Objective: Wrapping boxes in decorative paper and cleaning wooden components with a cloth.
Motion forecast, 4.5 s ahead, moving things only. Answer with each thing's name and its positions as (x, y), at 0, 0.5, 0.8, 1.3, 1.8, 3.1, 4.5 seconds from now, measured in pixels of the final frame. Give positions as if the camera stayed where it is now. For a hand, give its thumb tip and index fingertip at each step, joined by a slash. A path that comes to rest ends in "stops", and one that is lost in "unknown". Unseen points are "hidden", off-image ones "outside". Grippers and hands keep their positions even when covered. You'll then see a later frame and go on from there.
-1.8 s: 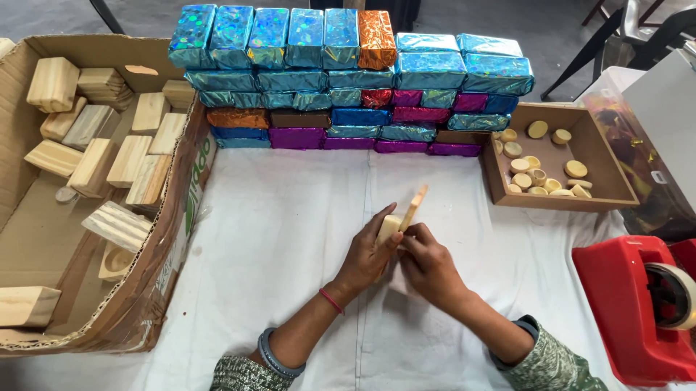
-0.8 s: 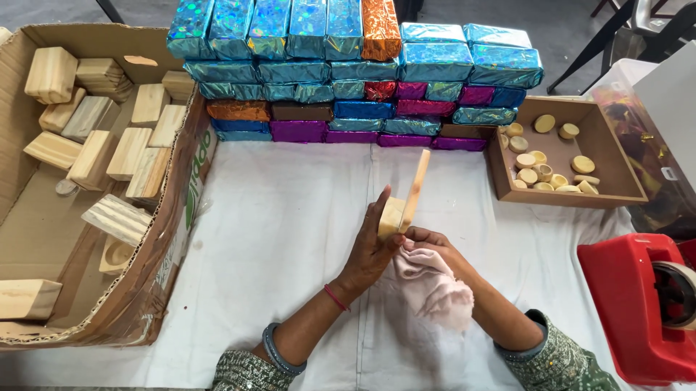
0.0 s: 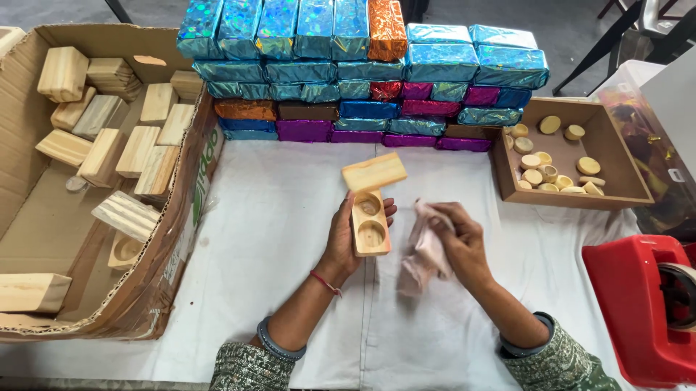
wooden box with swivel lid and two round wells: (370, 209) (379, 212) (366, 214) (403, 213) (385, 217) (397, 226) (372, 213)
pale pink cloth: (425, 248) (400, 252) (396, 241) (447, 201) (430, 199) (428, 273) (421, 234)
left hand: (348, 192)/(380, 192) (369, 202)/(380, 202) (352, 203)/(353, 198) (387, 218)/(396, 212) (367, 216)/(386, 212) (375, 213)/(392, 197) (342, 206)/(337, 185)
right hand: (429, 223)/(418, 211) (401, 243)/(398, 219) (381, 263)/(395, 220) (442, 204)/(451, 182) (427, 220)/(418, 199) (447, 217)/(425, 227) (405, 241)/(427, 205)

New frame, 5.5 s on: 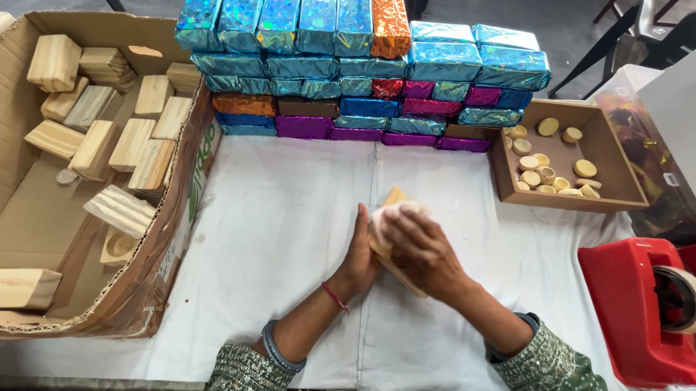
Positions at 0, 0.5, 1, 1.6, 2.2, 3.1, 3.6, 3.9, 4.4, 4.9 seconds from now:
wooden box with swivel lid and two round wells: (385, 234) (386, 235) (401, 240) (432, 220) (399, 239) (391, 217) (378, 228) (382, 214) (390, 221) (401, 228)
pale pink cloth: (391, 220) (401, 223) (432, 229) (421, 243) (423, 231) (396, 236) (415, 230) (402, 242) (414, 289) (417, 304)
left hand: (355, 205)/(403, 209) (359, 208)/(411, 215) (409, 243)/(414, 235) (430, 265)/(426, 221) (397, 234)/(407, 218) (356, 206)/(387, 190) (361, 197)/(365, 175) (392, 229)/(371, 178) (406, 247)/(381, 183) (422, 263)/(394, 189)
right hand: (397, 251)/(382, 227) (397, 247)/(386, 230) (447, 213)/(441, 200) (416, 264)/(398, 258) (427, 228)/(428, 203) (386, 263)/(375, 244) (425, 234)/(416, 223) (391, 250)/(388, 231) (401, 261)/(389, 251) (401, 260)/(401, 253)

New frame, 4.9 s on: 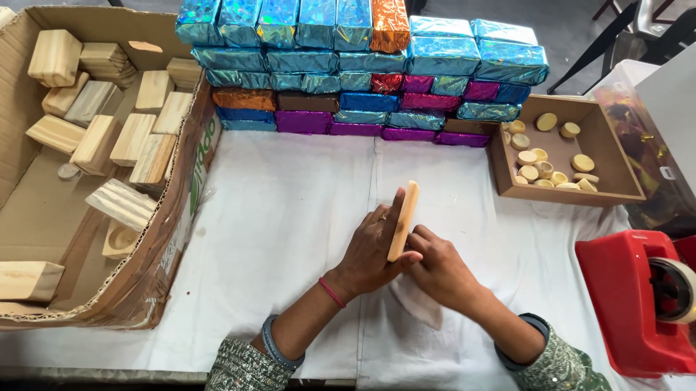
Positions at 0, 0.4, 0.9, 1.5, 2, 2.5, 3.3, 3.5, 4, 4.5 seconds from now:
wooden box with swivel lid and two round wells: (402, 225) (371, 211) (380, 209) (380, 207) (376, 209) (386, 243) (352, 216) (368, 206) (401, 212) (385, 201)
pale pink cloth: (419, 301) (429, 263) (399, 272) (414, 289) (416, 280) (412, 265) (390, 237) (412, 231) (434, 224) (389, 250)
left hand: (424, 259)/(396, 185) (358, 201)/(374, 198) (398, 228)/(374, 171) (397, 227)/(379, 170) (378, 206)/(372, 186) (375, 200)/(393, 186) (318, 186)/(336, 182) (331, 188)/(356, 181) (379, 211)/(388, 202) (359, 203)/(373, 189)
right hand: (402, 257)/(402, 250) (433, 228)/(420, 221) (399, 248)/(399, 237) (404, 252)/(392, 235) (414, 246)/(397, 239) (408, 234)/(392, 224) (372, 276)/(393, 222) (394, 241)/(414, 199) (440, 203)/(452, 180) (397, 259)/(385, 244)

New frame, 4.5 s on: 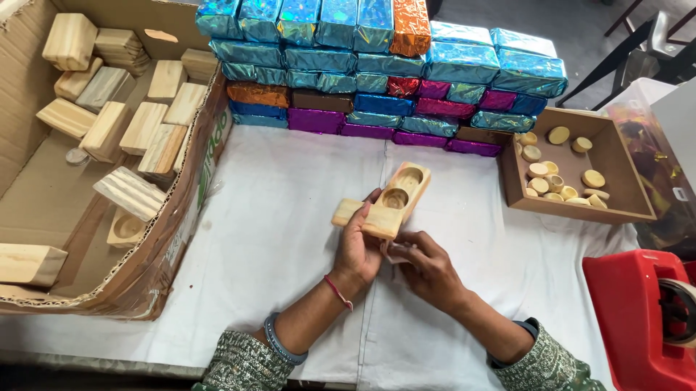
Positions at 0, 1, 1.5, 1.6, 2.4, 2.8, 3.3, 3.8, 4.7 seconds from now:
wooden box with swivel lid and two round wells: (391, 204) (400, 215) (384, 216) (387, 220) (402, 219) (401, 215) (403, 213) (404, 216) (396, 222)
pale pink cloth: (394, 253) (437, 237) (448, 242) (451, 225) (436, 251) (410, 246) (421, 259) (415, 273) (436, 239)
left hand: (365, 205)/(380, 191) (367, 203)/(391, 201) (363, 196)/(374, 196) (371, 199)/(383, 203) (406, 228)/(404, 214) (404, 224)/(405, 211) (401, 224)/(404, 208) (405, 226)/(405, 213) (393, 243)/(395, 225)
right hand: (402, 263)/(390, 247) (457, 216)/(449, 187) (449, 212)/(453, 204) (455, 211)/(454, 198) (437, 230)/(428, 216) (411, 241)/(409, 220) (422, 232)/(406, 218) (418, 243)/(413, 220) (439, 228)/(437, 206)

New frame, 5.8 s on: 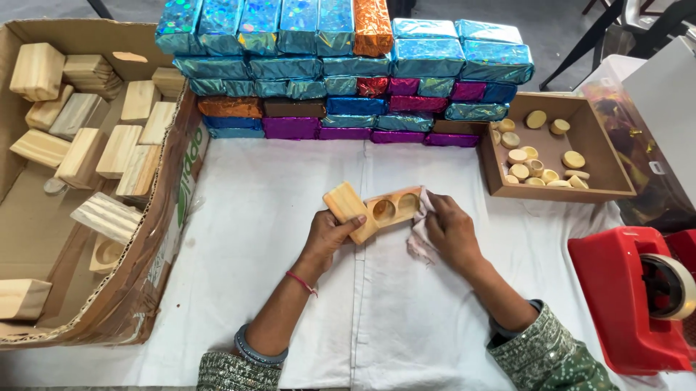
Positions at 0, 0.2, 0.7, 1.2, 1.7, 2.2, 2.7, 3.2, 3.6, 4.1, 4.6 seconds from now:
wooden box with swivel lid and two round wells: (378, 211) (376, 212) (381, 218) (381, 217) (380, 217) (380, 218) (383, 218) (373, 217) (375, 216) (359, 245) (358, 258)
pale pink cloth: (422, 231) (418, 241) (415, 232) (432, 243) (433, 233) (429, 217) (400, 269) (413, 223) (421, 223) (419, 267) (370, 244)
left hand: (363, 218)/(363, 213) (361, 216)/(361, 215) (379, 230)/(372, 224) (373, 226)/(368, 225) (365, 220)/(363, 216) (379, 232)/(376, 235) (379, 235)/(372, 230) (361, 222)/(359, 222) (363, 223)/(360, 221) (339, 208)/(340, 206) (348, 209)/(352, 218)
right hand: (433, 213)/(428, 194) (426, 222)/(432, 215) (411, 229)/(412, 204) (437, 219)/(425, 213) (441, 218)/(437, 206) (403, 243)/(393, 220) (398, 244)/(390, 222) (405, 233)/(413, 210) (415, 238)/(430, 208) (414, 254)/(401, 242) (370, 260)/(361, 244)

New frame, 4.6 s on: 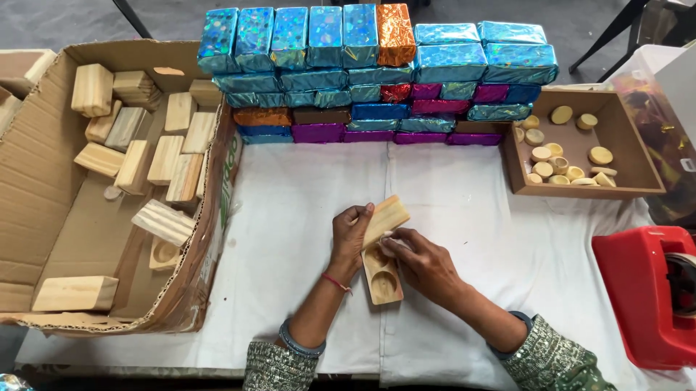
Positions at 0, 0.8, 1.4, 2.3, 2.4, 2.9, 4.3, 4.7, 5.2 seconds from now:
wooden box with swivel lid and two round wells: (382, 252) (389, 266) (404, 239) (402, 243) (405, 249) (407, 260) (402, 253) (399, 247) (397, 241)
pale pink cloth: (394, 239) (406, 264) (433, 237) (419, 237) (403, 250) (467, 208) (445, 250) (427, 236) (418, 239)
left hand: (370, 205)/(374, 214) (383, 211)/(384, 226) (383, 213)/(405, 211) (383, 216)/(407, 223) (384, 218)/(411, 237) (416, 252)/(417, 244) (401, 219)/(419, 243) (384, 212)/(412, 238) (379, 218)/(405, 232)
right hand: (394, 255)/(384, 240) (392, 284)/(387, 251) (415, 233)/(417, 225) (398, 262)/(391, 245) (398, 253)/(395, 240) (475, 208)/(470, 192) (434, 233)/(433, 222) (429, 243)/(425, 227) (425, 248)/(417, 233)

